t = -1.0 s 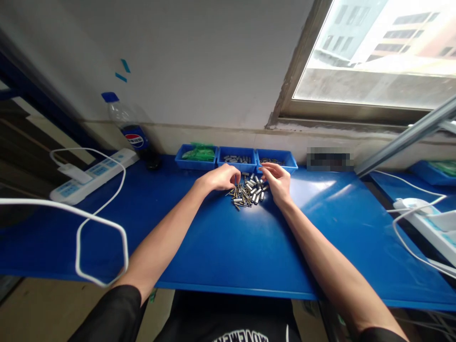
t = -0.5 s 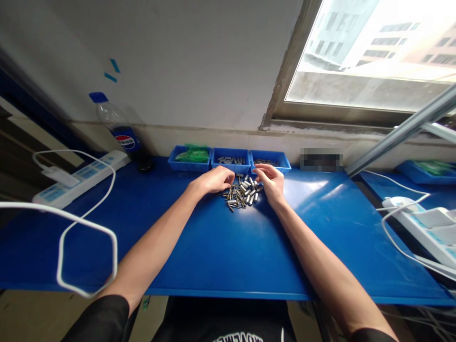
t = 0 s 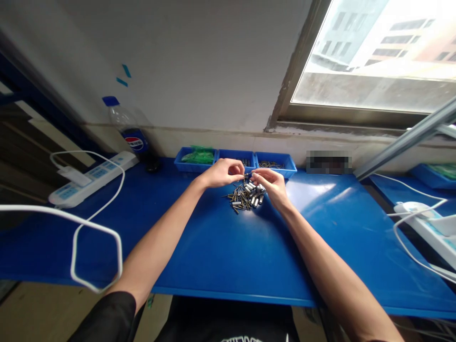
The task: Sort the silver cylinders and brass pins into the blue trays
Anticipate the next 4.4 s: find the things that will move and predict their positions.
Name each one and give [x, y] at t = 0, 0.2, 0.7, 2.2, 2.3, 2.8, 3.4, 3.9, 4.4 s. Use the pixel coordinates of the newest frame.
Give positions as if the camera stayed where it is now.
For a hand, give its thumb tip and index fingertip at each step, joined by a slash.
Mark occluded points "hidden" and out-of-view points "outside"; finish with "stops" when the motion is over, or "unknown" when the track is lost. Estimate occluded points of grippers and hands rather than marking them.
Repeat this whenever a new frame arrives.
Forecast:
left hand: [244, 178]/[242, 177] [244, 180]/[243, 179] [222, 196]/[231, 193] [234, 186]/[237, 186] [234, 186]/[236, 187] [240, 179]/[240, 179] [244, 180]/[244, 176] [232, 186]/[236, 186] [239, 180]/[242, 178]
right hand: [254, 176]/[252, 172] [252, 177]/[251, 174] [265, 168]/[267, 161] [265, 169]/[265, 161] [265, 169]/[265, 163] [262, 171]/[260, 167] [251, 177]/[251, 174] [270, 170]/[268, 166] [264, 171]/[261, 169]

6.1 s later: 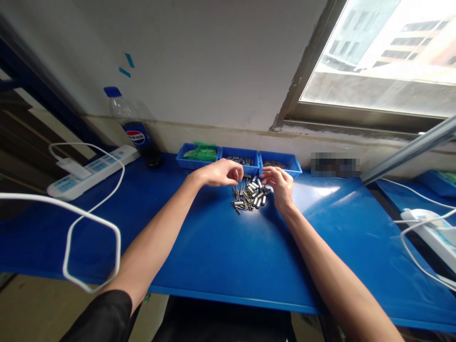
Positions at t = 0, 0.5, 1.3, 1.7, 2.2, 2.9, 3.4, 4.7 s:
brass pin: [238, 183] [251, 175] hidden hidden hidden hidden hidden hidden
brass pin: hidden hidden hidden [246, 180] [254, 174] hidden hidden hidden
left hand: [237, 186]/[240, 183] [250, 177]/[248, 172] [221, 187]/[233, 184] [244, 183]/[247, 183] [257, 176]/[252, 173] [241, 192]/[243, 187] [237, 188]/[244, 189] [237, 186]/[243, 189]
right hand: [271, 169]/[264, 171] [257, 176]/[256, 175] [266, 170]/[266, 167] [262, 173]/[262, 170] [258, 176]/[256, 173] [268, 171]/[270, 164] [266, 172]/[266, 168] [264, 174]/[263, 170]

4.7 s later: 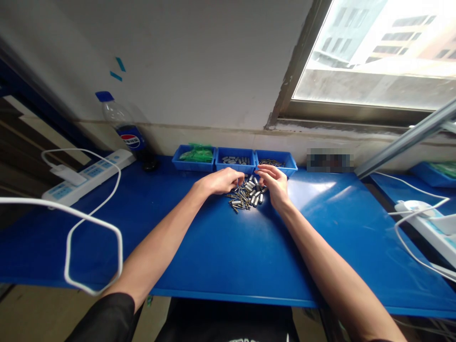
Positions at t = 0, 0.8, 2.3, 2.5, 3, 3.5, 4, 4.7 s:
brass pin: [239, 185] [248, 172] hidden hidden hidden hidden hidden hidden
brass pin: hidden hidden hidden [243, 186] [251, 174] [250, 173] hidden hidden
left hand: [234, 185]/[239, 188] [247, 173]/[249, 170] [238, 189]/[246, 183] [239, 188]/[245, 187] [249, 178]/[251, 172] [245, 180]/[243, 175] [232, 188]/[240, 183] [251, 174]/[245, 171]

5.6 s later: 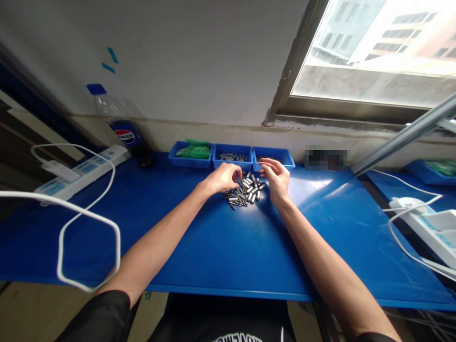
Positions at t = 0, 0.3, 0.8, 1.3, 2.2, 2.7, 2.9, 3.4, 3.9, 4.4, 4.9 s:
left hand: [237, 187]/[241, 182] [234, 185]/[241, 182] [239, 177]/[243, 173] [246, 172]/[243, 169] [239, 181]/[243, 181] [230, 182]/[235, 182] [228, 183]/[235, 180] [237, 174]/[243, 173] [245, 176]/[248, 165] [234, 187]/[240, 183] [232, 178]/[239, 177]
right hand: [263, 165]/[263, 161] [261, 166]/[261, 163] [259, 167]/[258, 165] [251, 171]/[251, 169] [265, 164]/[265, 162] [264, 165]/[262, 163] [264, 166]/[262, 163] [257, 169]/[255, 167] [248, 173]/[247, 171] [262, 165]/[263, 159] [259, 166]/[259, 163]

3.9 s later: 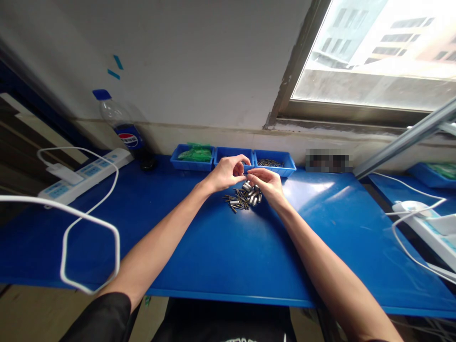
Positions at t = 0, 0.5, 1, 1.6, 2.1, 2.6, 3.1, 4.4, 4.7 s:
brass pin: hidden hidden [237, 179] [248, 174] [262, 165] hidden hidden hidden hidden
left hand: [246, 179]/[249, 168] [235, 189]/[241, 186] [233, 181]/[240, 179] [244, 176]/[246, 174] [239, 184]/[246, 185] [234, 183]/[240, 182] [248, 176]/[246, 170] [240, 178]/[242, 173] [244, 176]/[245, 172]
right hand: [249, 176]/[248, 173] [263, 168]/[264, 162] [260, 169]/[260, 166] [254, 172]/[253, 171] [265, 167]/[268, 161] [261, 169]/[261, 165] [251, 174]/[250, 172] [252, 174]/[250, 172] [249, 176]/[248, 171]

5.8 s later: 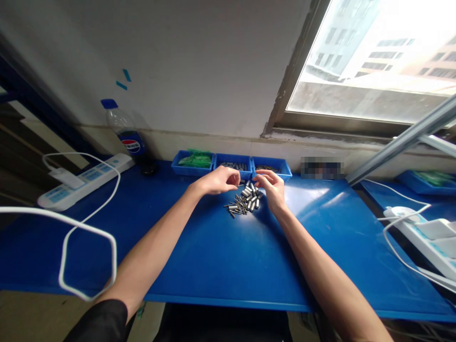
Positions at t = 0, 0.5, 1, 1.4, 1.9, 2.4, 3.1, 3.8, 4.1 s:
brass pin: [239, 186] [246, 185] [259, 173] hidden hidden hidden hidden hidden hidden
brass pin: hidden hidden hidden [241, 194] [245, 180] [248, 178] hidden hidden hidden
left hand: [237, 189]/[236, 188] [243, 188]/[239, 183] [230, 203]/[234, 200] [237, 196]/[244, 193] [244, 183]/[244, 178] [231, 195]/[232, 192] [237, 213]/[237, 195] [235, 192]/[239, 182] [241, 184]/[240, 176]
right hand: [258, 175]/[256, 173] [250, 180]/[249, 179] [259, 173]/[259, 172] [257, 175]/[256, 174] [249, 180]/[247, 178] [250, 180]/[251, 174] [254, 177]/[253, 173] [250, 179]/[249, 177] [246, 183]/[245, 183]

